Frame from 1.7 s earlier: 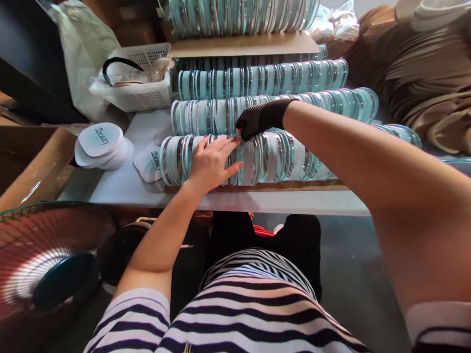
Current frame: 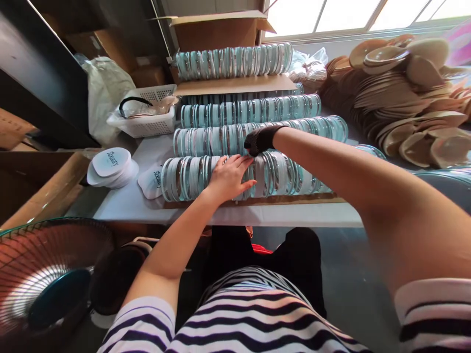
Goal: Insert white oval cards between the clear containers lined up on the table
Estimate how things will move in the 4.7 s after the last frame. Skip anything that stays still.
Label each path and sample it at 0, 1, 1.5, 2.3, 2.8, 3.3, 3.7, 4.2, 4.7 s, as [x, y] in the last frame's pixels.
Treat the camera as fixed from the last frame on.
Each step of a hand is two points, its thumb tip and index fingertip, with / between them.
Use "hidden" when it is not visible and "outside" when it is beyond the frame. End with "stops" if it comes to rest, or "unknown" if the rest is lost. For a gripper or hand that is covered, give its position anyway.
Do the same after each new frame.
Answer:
left hand: [254, 179]/[253, 158] [275, 182]/[276, 158] [273, 182]/[279, 159] [274, 182]/[274, 159] [299, 178]/[296, 155] [300, 180]/[303, 156] [297, 180]/[294, 156] [315, 178]/[315, 152] [319, 180]/[317, 155]
right hand: [252, 154]/[251, 153] [276, 151]/[275, 155] unknown

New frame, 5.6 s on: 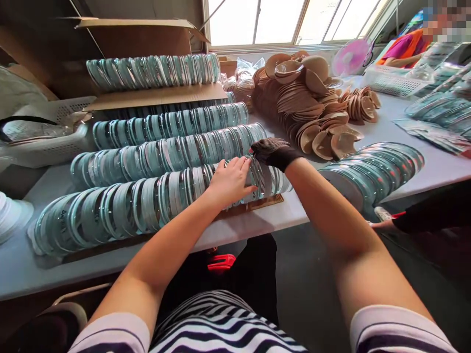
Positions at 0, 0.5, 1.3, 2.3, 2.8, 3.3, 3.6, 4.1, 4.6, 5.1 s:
stack of white oval cards: [32, 233] [32, 233] [32, 233] [32, 233] [32, 233] [32, 233] [56, 218] [78, 212] [75, 212] [62, 245]
left hand: [256, 184]/[250, 160] [256, 185]/[250, 161] [258, 187]/[253, 160] [275, 185]/[273, 159] [277, 186]/[276, 158] [12, 242]/[25, 223] [58, 236]/[52, 225] [78, 232]/[67, 220] [80, 235]/[68, 222] [34, 283]/[12, 291]

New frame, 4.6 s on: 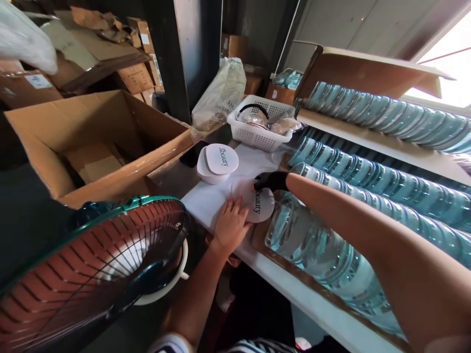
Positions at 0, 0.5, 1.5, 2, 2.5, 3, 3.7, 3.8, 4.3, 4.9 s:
stack of white oval cards: [252, 200] [235, 220] [234, 205] [235, 196] [236, 197] [340, 289] outside outside outside outside
left hand: [249, 224]/[249, 207] [223, 244]/[202, 229] [224, 217]/[199, 202] [231, 207]/[226, 189] [235, 205]/[227, 191] [330, 307]/[310, 260] outside outside outside outside
right hand: [250, 193]/[254, 191] [239, 209]/[230, 200] [254, 207]/[242, 195] [241, 198]/[234, 178] [248, 203]/[237, 193] [408, 323]/[374, 295] outside outside outside outside

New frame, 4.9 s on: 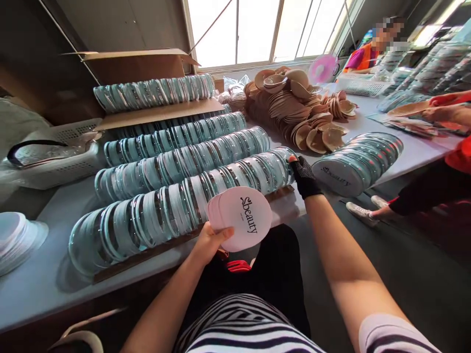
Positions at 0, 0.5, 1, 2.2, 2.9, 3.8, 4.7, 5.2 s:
stack of white oval cards: [241, 219] [237, 215] [240, 200] [274, 130] [275, 130] [274, 134] [257, 134] [252, 133]
single white oval card: hidden hidden [251, 199] [292, 174] [286, 173] hidden hidden hidden
single white oval card: hidden hidden hidden hidden hidden [281, 132] [391, 136] [296, 188]
left hand: [234, 226]/[236, 219] [234, 225]/[237, 211] [242, 211]/[237, 202] [275, 133]/[267, 128] [277, 135]/[272, 129] [280, 150]/[279, 151] [261, 142]/[254, 138] [254, 136]/[243, 131]
right hand: [292, 152]/[289, 157] [259, 202]/[248, 202] [267, 215]/[268, 199] [298, 167]/[298, 167] [284, 171]/[281, 176] [290, 154]/[308, 126] [374, 158]/[371, 153] [313, 185]/[312, 189]

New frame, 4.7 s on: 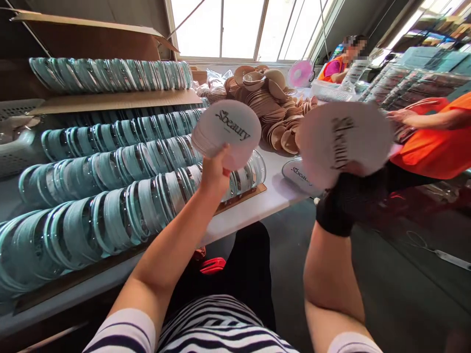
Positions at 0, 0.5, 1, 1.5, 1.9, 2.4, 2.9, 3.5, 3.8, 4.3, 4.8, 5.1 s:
stack of white oval cards: [227, 134] [224, 132] [226, 132] [225, 132] [228, 132] [224, 136] [195, 133] [198, 135] [196, 136] [197, 136] [191, 139] [186, 143]
single white oval card: [344, 143] [266, 190] [247, 179] [242, 180] hidden hidden hidden hidden hidden hidden hidden hidden
single white oval card: hidden hidden hidden hidden hidden [236, 132] [245, 196] [230, 186] [225, 181] hidden hidden hidden
single white oval card: hidden hidden hidden hidden hidden hidden hidden hidden hidden hidden [202, 132] [259, 110]
left hand: [230, 143]/[223, 138] [225, 136]/[215, 130] [227, 137]/[217, 132] [226, 137]/[218, 133] [231, 139]/[227, 136] [227, 147]/[223, 145] [199, 139]/[188, 133] [200, 141]/[190, 135] [198, 140]/[189, 135] [204, 142]/[199, 141] [199, 151]/[197, 149] [188, 150]/[184, 144]
right hand: [330, 163]/[329, 158] [280, 187]/[279, 191] [256, 176]/[256, 176] [242, 183]/[242, 185] [255, 152]/[255, 156] [259, 145]/[270, 120] [259, 193]/[259, 182] [237, 181]/[239, 179] [228, 181]/[228, 182] [235, 157]/[235, 158] [221, 150]/[227, 123] [256, 142]/[269, 134]

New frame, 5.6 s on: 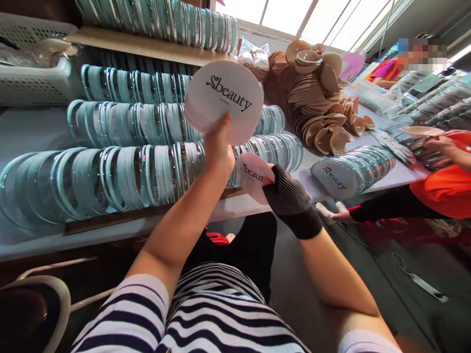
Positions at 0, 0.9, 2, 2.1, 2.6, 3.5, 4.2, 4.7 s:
stack of white oval cards: [224, 103] [223, 103] [232, 104] [231, 106] [203, 80] [189, 103] [194, 105] outside
single white oval card: [256, 177] [243, 164] hidden hidden hidden hidden hidden hidden
single white oval card: hidden hidden hidden [238, 103] [297, 129] [222, 165] hidden hidden
left hand: [229, 110]/[216, 99] [225, 114]/[213, 102] [237, 118]/[231, 110] [238, 120]/[232, 112] [208, 103]/[198, 86] [193, 112]/[180, 99] [201, 115]/[183, 98] outside
right hand: [266, 177]/[264, 166] [250, 167]/[250, 169] [286, 108]/[290, 91] [267, 111]/[281, 80] [297, 159]/[310, 142] [231, 169]/[230, 169] [215, 181]/[218, 186] [221, 180]/[228, 190]

